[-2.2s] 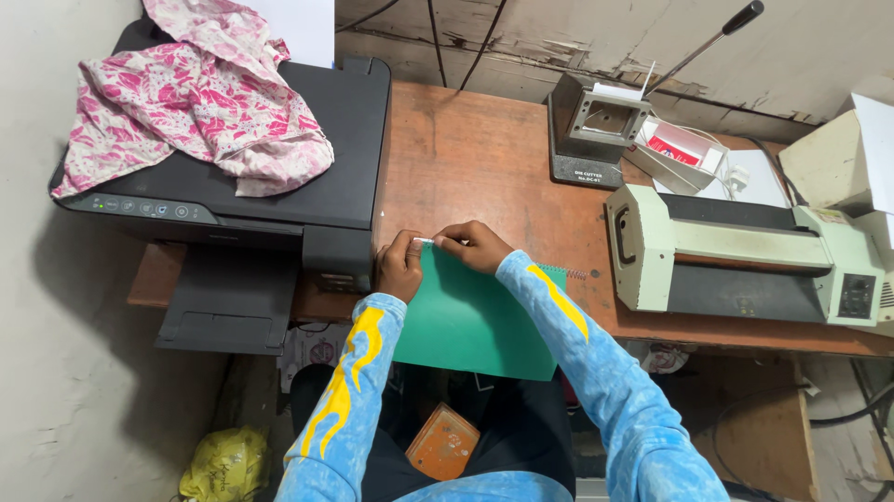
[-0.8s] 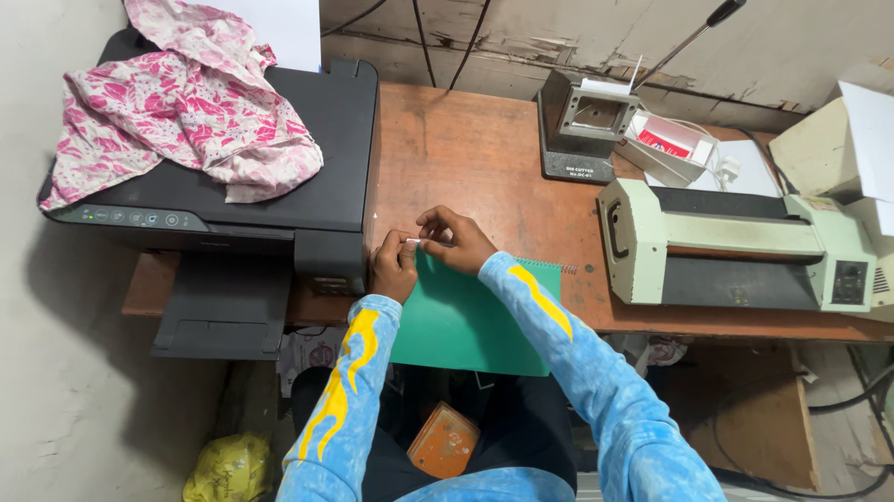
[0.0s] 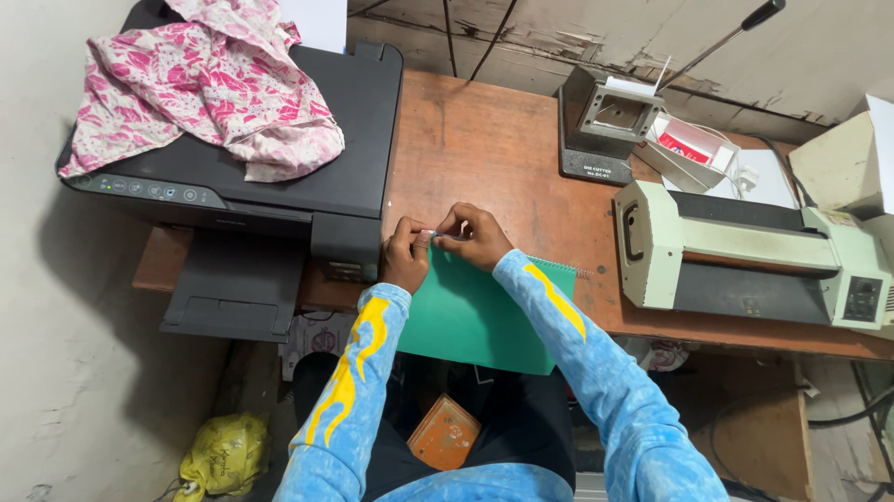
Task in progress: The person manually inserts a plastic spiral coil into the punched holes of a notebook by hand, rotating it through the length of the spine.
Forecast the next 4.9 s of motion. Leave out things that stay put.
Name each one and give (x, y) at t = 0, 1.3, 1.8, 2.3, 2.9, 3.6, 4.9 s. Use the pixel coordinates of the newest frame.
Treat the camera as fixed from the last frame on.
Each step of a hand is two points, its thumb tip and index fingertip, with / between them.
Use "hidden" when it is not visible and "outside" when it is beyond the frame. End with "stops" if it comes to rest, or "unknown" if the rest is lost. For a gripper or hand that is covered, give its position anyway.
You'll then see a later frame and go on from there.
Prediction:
clear plastic spiral coil: (508, 252) (511, 258) (495, 233) (488, 237) (501, 233) (502, 236) (488, 239)
left hand: (427, 229)/(423, 229) (427, 232)/(425, 231) (419, 229)/(417, 225) (420, 230)/(418, 225) (419, 225)/(421, 218) (422, 229)/(419, 222) (460, 276)/(449, 239)
right hand: (439, 243)/(443, 234) (448, 239)/(450, 236) (503, 214)/(504, 213) (511, 218)/(522, 192) (441, 220)/(436, 213) (436, 226)/(431, 209) (478, 198)/(497, 171)

